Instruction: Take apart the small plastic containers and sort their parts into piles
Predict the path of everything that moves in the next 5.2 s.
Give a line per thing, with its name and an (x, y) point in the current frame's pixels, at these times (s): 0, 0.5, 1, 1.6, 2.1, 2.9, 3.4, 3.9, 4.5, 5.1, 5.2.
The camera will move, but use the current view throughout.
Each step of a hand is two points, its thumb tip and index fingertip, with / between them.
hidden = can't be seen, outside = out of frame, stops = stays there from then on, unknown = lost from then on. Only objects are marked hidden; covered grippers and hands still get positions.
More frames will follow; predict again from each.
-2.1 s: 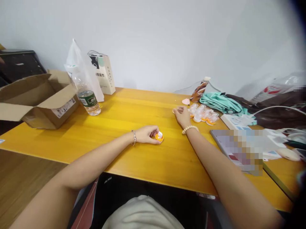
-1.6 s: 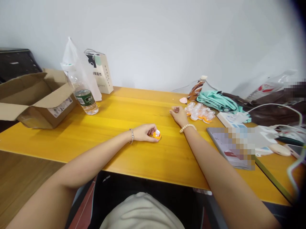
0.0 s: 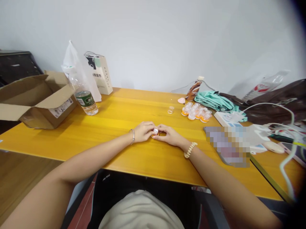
white dotted plastic piece: (156, 131) (153, 120) (155, 124) (159, 128) (157, 127) (156, 126) (155, 125) (151, 120) stops
left hand: (156, 133)/(157, 133) (155, 123)/(155, 124) (157, 126)/(157, 126) (159, 128)/(164, 126) (158, 130)/(159, 126) (155, 129)/(157, 128) (154, 127)/(155, 125) (154, 122)/(152, 121) (153, 122)/(155, 120) (155, 124)/(156, 118) (156, 125)/(155, 120)
right hand: (154, 137)/(153, 135) (153, 138)/(152, 135) (159, 131)/(155, 127) (161, 133)/(157, 134) (160, 125)/(156, 127) (157, 128)/(154, 128) (155, 125)/(157, 123) (160, 120)/(162, 122) (165, 117)/(164, 115) (155, 126)/(155, 125) (154, 126)/(154, 126)

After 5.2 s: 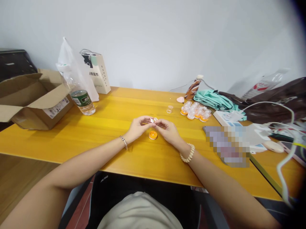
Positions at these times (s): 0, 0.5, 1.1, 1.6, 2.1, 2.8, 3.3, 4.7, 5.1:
white patterned plastic piece: hidden hidden (156, 125) (157, 125) (154, 123) (156, 123) (154, 123) (154, 119) (166, 116)
right hand: (153, 126)/(152, 126) (154, 124)/(152, 125) (155, 124)/(154, 124) (157, 122)/(155, 124) (156, 123)/(153, 121) (157, 120)/(155, 121) (154, 124)/(156, 122) (157, 119)/(156, 117) (167, 115)/(166, 117)

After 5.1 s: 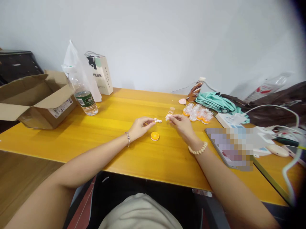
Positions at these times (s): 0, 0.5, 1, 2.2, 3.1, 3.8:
orange round plastic cover: (155, 136) (155, 136) (155, 136) (155, 135) (144, 112) (144, 112)
white patterned plastic piece: (167, 118) (172, 119) (173, 120) (176, 122) stops
left hand: (154, 124)/(155, 122) (153, 124)/(155, 123) (153, 126)/(156, 125) (156, 141)/(159, 133) (141, 117)/(141, 113) (154, 134)/(155, 135)
right hand: (169, 117)/(168, 118) (177, 119)/(177, 120) (177, 122)/(171, 122) (155, 140)/(157, 135) stops

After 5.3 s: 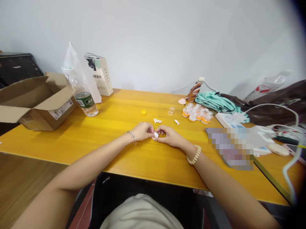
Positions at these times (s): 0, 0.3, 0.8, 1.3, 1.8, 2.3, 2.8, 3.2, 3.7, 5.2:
left hand: (154, 136)/(153, 135) (148, 130)/(145, 129) (149, 127)/(148, 127) (156, 135)/(157, 134) (157, 134)/(156, 133) (158, 133)/(155, 132) (132, 122)/(128, 125) (133, 126)/(132, 128) (137, 131)/(136, 130) (155, 135)/(155, 135)

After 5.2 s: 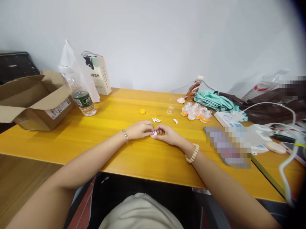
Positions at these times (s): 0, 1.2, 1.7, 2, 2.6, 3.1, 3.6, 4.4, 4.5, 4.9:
left hand: (153, 134)/(154, 134) (153, 131)/(153, 132) (153, 132)/(153, 133) (154, 132)/(153, 133) (153, 131)/(153, 133) (154, 130)/(153, 133) (154, 131)/(153, 133) (153, 135)/(151, 135) (153, 135)/(151, 134) (150, 129)/(149, 129)

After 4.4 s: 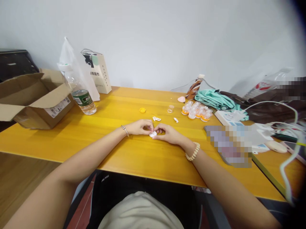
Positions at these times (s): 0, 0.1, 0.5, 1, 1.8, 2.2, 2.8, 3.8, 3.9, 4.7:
white plastic ring: (153, 134) (153, 134) (153, 133) (153, 133) (153, 133) (153, 132) (154, 129) (127, 112) (124, 110) (124, 110)
left hand: (153, 134)/(152, 133) (153, 134)/(152, 133) (150, 127)/(149, 127) (121, 118)/(121, 119) (113, 118)/(111, 118) (144, 126)/(145, 124) (154, 132)/(157, 126) (137, 113)/(137, 113) (151, 129)/(154, 126) (122, 111)/(124, 112)
right hand: (153, 137)/(153, 133) (153, 137)/(153, 133) (154, 137)/(153, 132) (154, 137)/(153, 133) (154, 137)/(153, 133) (153, 137)/(154, 132) (153, 133)/(155, 129) (158, 124)/(158, 124) stops

